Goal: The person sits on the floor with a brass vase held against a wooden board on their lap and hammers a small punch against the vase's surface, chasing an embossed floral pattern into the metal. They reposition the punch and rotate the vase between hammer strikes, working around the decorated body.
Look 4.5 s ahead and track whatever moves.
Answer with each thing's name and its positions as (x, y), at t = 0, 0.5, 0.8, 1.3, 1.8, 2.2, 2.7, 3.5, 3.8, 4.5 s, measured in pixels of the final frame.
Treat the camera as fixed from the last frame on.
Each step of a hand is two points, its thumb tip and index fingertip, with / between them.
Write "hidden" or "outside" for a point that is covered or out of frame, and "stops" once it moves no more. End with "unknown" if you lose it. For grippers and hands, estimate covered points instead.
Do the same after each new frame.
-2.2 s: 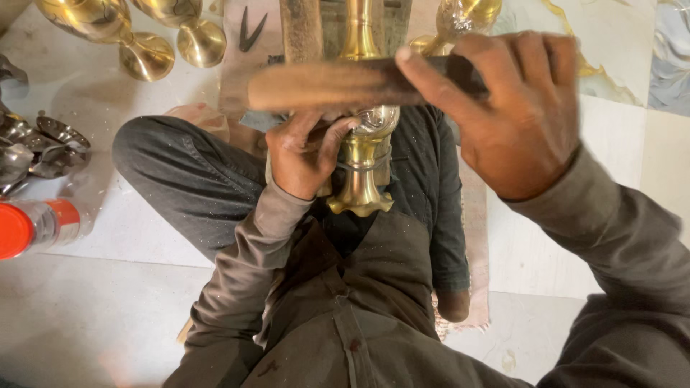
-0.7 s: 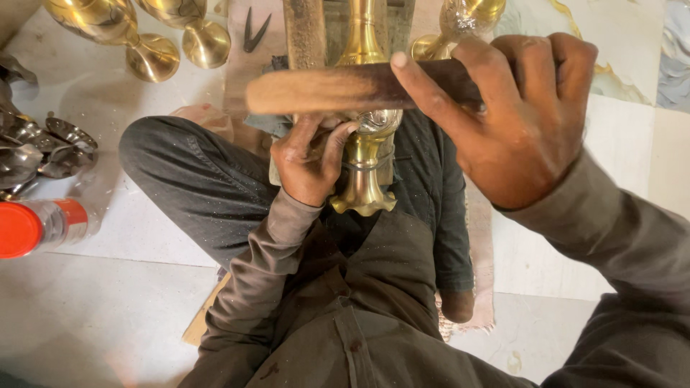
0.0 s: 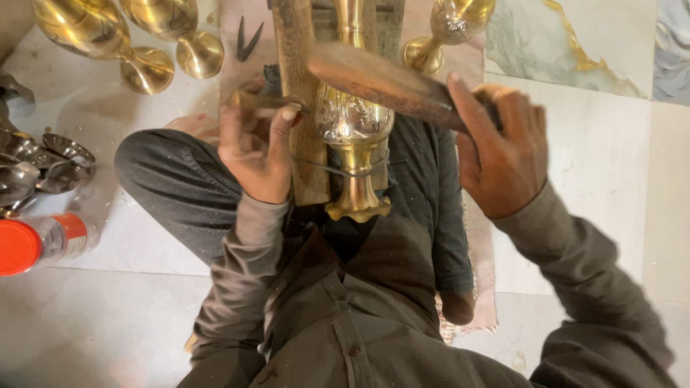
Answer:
wooden mallet stick: (399, 88) (417, 137) (418, 111) (418, 76) (410, 68) (451, 68) (440, 74) (400, 89) (407, 87) (420, 93)
small metal punch: (275, 103) (364, 107) (372, 106) (359, 106) (359, 109) (361, 108) (365, 112) (364, 114) (363, 111) (370, 112)
left hand: (288, 110)/(261, 89) (366, 130)/(377, 88) (369, 130)/(378, 88) (351, 124)/(358, 87) (347, 126)/(357, 93) (352, 124)/(361, 91) (356, 131)/(364, 95) (357, 129)/(366, 102) (360, 126)/(361, 95) (362, 129)/(376, 94)
right hand: (464, 120)/(456, 78) (426, 177)/(438, 136) (441, 157)/(449, 116) (464, 131)/(477, 73) (464, 120)/(464, 72) (472, 121)/(502, 57) (459, 126)/(489, 69) (472, 129)/(459, 84) (465, 130)/(468, 87) (469, 136)/(475, 94)

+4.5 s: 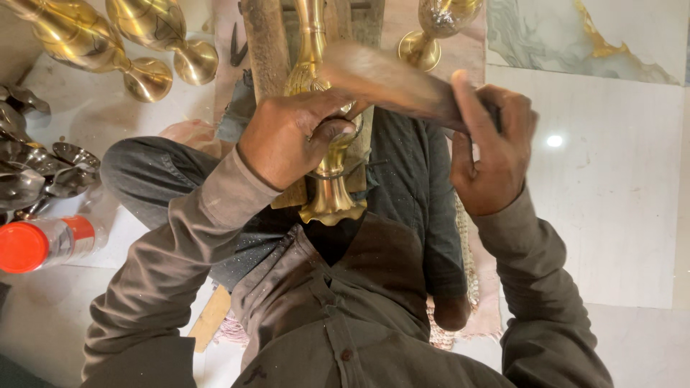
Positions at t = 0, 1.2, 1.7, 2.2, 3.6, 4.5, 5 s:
wooden mallet stick: (405, 89) (527, 71) (560, 61) (475, 100) (478, 120) (499, 125) (527, 112)
small metal punch: (355, 111) (373, 112) (376, 110) (378, 115) (386, 114) stops
left hand: (348, 128)/(359, 93) (356, 129)/(378, 91) (357, 132)/(380, 88) (357, 133)/(384, 94) (359, 124)/(389, 89) (367, 134)/(401, 92) (370, 133)/(403, 91)
right hand: (461, 133)/(459, 88) (473, 136)/(516, 100) (474, 130)/(521, 85) (466, 142)/(488, 97) (474, 149)/(480, 114) (474, 145)/(516, 100) (474, 148)/(499, 113)

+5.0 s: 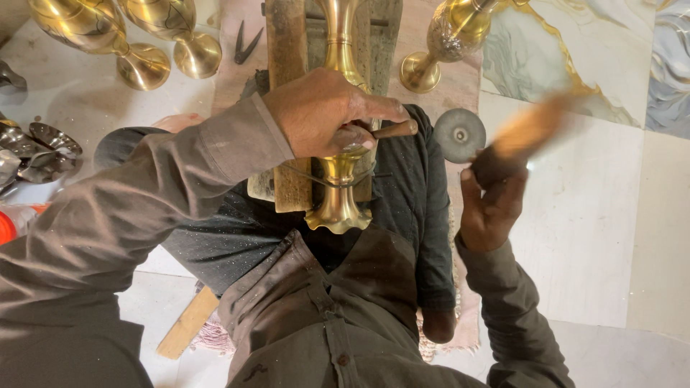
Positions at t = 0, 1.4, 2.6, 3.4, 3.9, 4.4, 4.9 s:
wooden mallet stick: (520, 140) (520, 140) (499, 144) (475, 134) (541, 124) (527, 118) (452, 131)
left hand: (373, 145)/(410, 108) (374, 146)/(408, 108) (375, 144)/(408, 106) (374, 143)/(404, 104) (371, 143)/(406, 102) (370, 143)/(402, 103) (369, 137)/(396, 101)
right hand: (467, 169)/(495, 138) (471, 170)/(491, 155) (475, 172)/(508, 133) (483, 171)/(509, 138) (489, 162)/(530, 131) (480, 160)/(508, 125) (491, 167)/(493, 131)

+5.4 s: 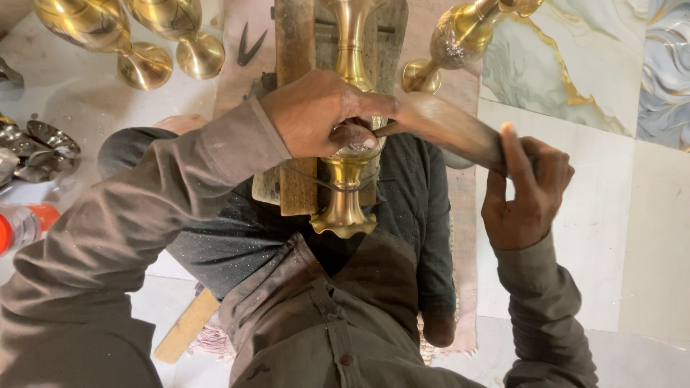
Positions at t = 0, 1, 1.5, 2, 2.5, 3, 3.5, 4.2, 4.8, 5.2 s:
wooden mallet stick: (458, 134) (484, 122) (515, 112) (536, 89) (506, 107) (453, 108) (460, 98) (458, 92) (435, 97) (515, 91)
small metal punch: (387, 129) (389, 124) (386, 121) (384, 120) (385, 118) (380, 119) (381, 116) (375, 113) (369, 117) (365, 116)
left hand: (372, 148)/(401, 107) (365, 144)/(396, 106) (363, 136)/(398, 99) (369, 139)/(392, 96) (368, 138)/(388, 95) (365, 136)/(391, 91) (362, 135)/(389, 94) (365, 135)/(384, 91) (356, 134)/(373, 98) (350, 134)/(372, 93)
right hand: (496, 173)/(503, 137) (498, 162)/(525, 112) (496, 157)/(534, 106) (494, 148)/(524, 107) (501, 150)/(523, 100) (516, 142)/(500, 92) (516, 140)/(514, 87) (500, 126)/(512, 70) (508, 131)/(484, 82) (492, 144)/(513, 91)

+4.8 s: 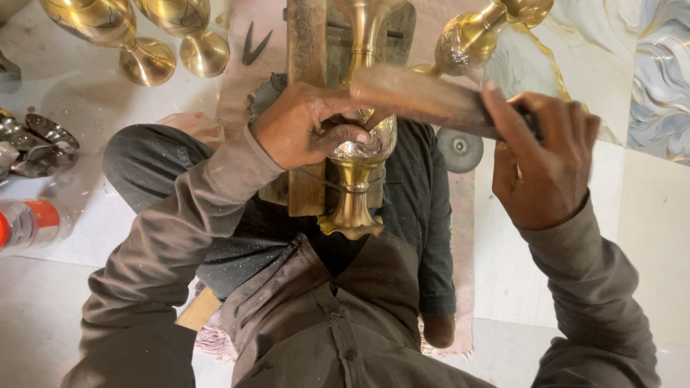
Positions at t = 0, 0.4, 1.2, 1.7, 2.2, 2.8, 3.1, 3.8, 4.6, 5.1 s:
wooden mallet stick: (440, 102) (520, 99) (403, 177) (491, 179) (501, 174) (445, 170) (494, 171) (469, 170) (510, 150) (473, 160)
small metal punch: (374, 121) (372, 120) (405, 145) (403, 141) (404, 143) (404, 142) (404, 140) (406, 138) (406, 134) (406, 130)
left hand: (361, 137)/(380, 102) (356, 136)/(379, 97) (373, 153)/(417, 132) (378, 153)/(417, 127) (379, 154)/(422, 130) (383, 155)/(424, 130) (379, 154)/(419, 125) (379, 149)/(421, 122) (382, 146)/(418, 113) (376, 140)/(416, 110)
right hand: (510, 138)/(489, 89) (495, 150)/(519, 100) (405, 216)/(420, 181) (437, 214)/(468, 192) (444, 205)/(482, 181) (443, 205)/(465, 172) (450, 201)/(486, 175) (452, 199)/(481, 165) (461, 192)/(498, 160) (452, 191)/(475, 163)

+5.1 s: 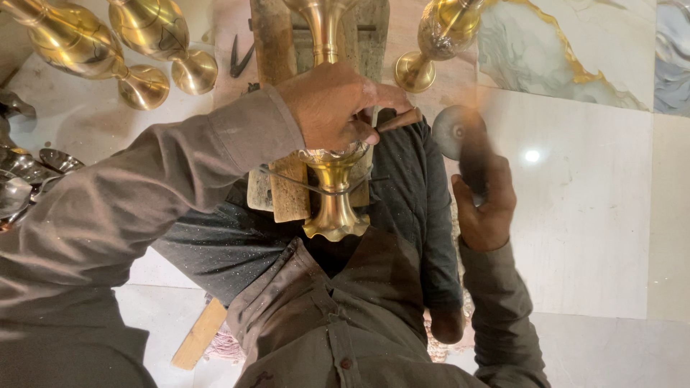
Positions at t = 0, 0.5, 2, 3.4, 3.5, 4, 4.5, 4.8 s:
wooden mallet stick: (474, 145) (456, 138) (501, 127) (450, 122) (494, 114) (513, 97) (510, 91) (469, 116)
left hand: (367, 135)/(405, 100) (369, 136)/(412, 97) (374, 136)/(408, 93) (370, 134)/(401, 93) (368, 134)/(401, 93) (368, 135)/(397, 90) (369, 134)/(395, 89) (365, 131)/(387, 88)
right hand: (456, 180)/(476, 148) (466, 175)/(480, 137) (467, 170)/(500, 132) (467, 166)/(477, 122) (467, 153)/(498, 115) (474, 148)/(509, 103) (466, 145)/(498, 100) (463, 151)/(473, 109)

